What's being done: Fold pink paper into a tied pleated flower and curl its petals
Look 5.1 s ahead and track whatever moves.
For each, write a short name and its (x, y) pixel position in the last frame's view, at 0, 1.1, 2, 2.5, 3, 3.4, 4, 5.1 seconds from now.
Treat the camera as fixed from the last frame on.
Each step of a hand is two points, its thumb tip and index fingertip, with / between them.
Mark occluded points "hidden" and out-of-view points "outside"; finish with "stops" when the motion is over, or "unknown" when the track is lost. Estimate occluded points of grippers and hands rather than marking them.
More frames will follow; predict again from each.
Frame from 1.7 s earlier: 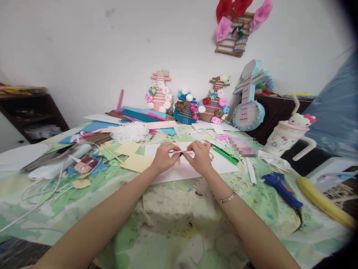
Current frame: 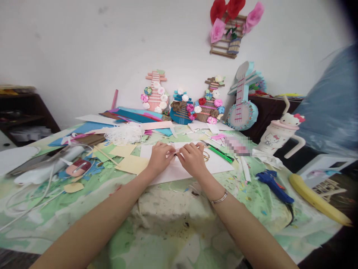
thin wooden stick: (177, 152) (191, 166) (187, 161) hidden hidden hidden (179, 155) (177, 156)
left hand: (174, 153)/(174, 154) (178, 154)/(181, 158) (174, 153)/(176, 155) stops
right hand: (179, 152)/(181, 154) (187, 150)/(182, 151) (186, 150)/(185, 151) (180, 157)/(180, 158) (180, 156)/(176, 155) (181, 156)/(178, 156) (182, 156)/(178, 156) (185, 157)/(181, 158)

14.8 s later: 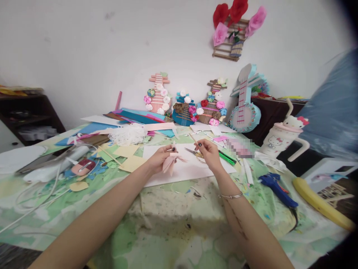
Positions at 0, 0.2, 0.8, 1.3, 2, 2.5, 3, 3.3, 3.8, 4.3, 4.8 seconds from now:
pink pleated paper flower: (171, 162) (176, 167) (176, 167) (176, 167) (179, 163) (181, 163) (180, 165) (179, 166) stops
thin wooden stick: (196, 142) (190, 147) (188, 149) (190, 149) (186, 151) (189, 149) (187, 151) stops
left hand: (179, 154)/(176, 150) (182, 157)/(181, 156) (183, 158)/(180, 157) (184, 159)/(181, 156) (181, 153)/(179, 154) (181, 155)/(178, 151) (181, 155)/(182, 153) stops
right hand: (197, 146)/(194, 146) (186, 153)/(183, 149) (183, 156)/(184, 155) (184, 157)/(185, 155) (183, 158)/(186, 156) (185, 155)/(187, 153) (186, 153)/(185, 157) (188, 153)/(183, 152) (188, 153)/(180, 151) (187, 153)/(182, 152) (187, 153)/(182, 154)

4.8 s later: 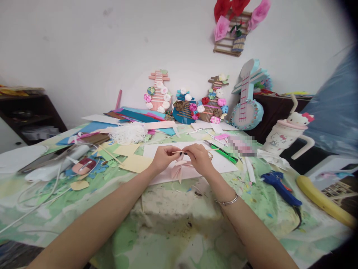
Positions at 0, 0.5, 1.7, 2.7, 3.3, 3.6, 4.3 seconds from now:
pink pleated paper flower: (180, 166) (179, 166) (179, 166) (180, 159) stops

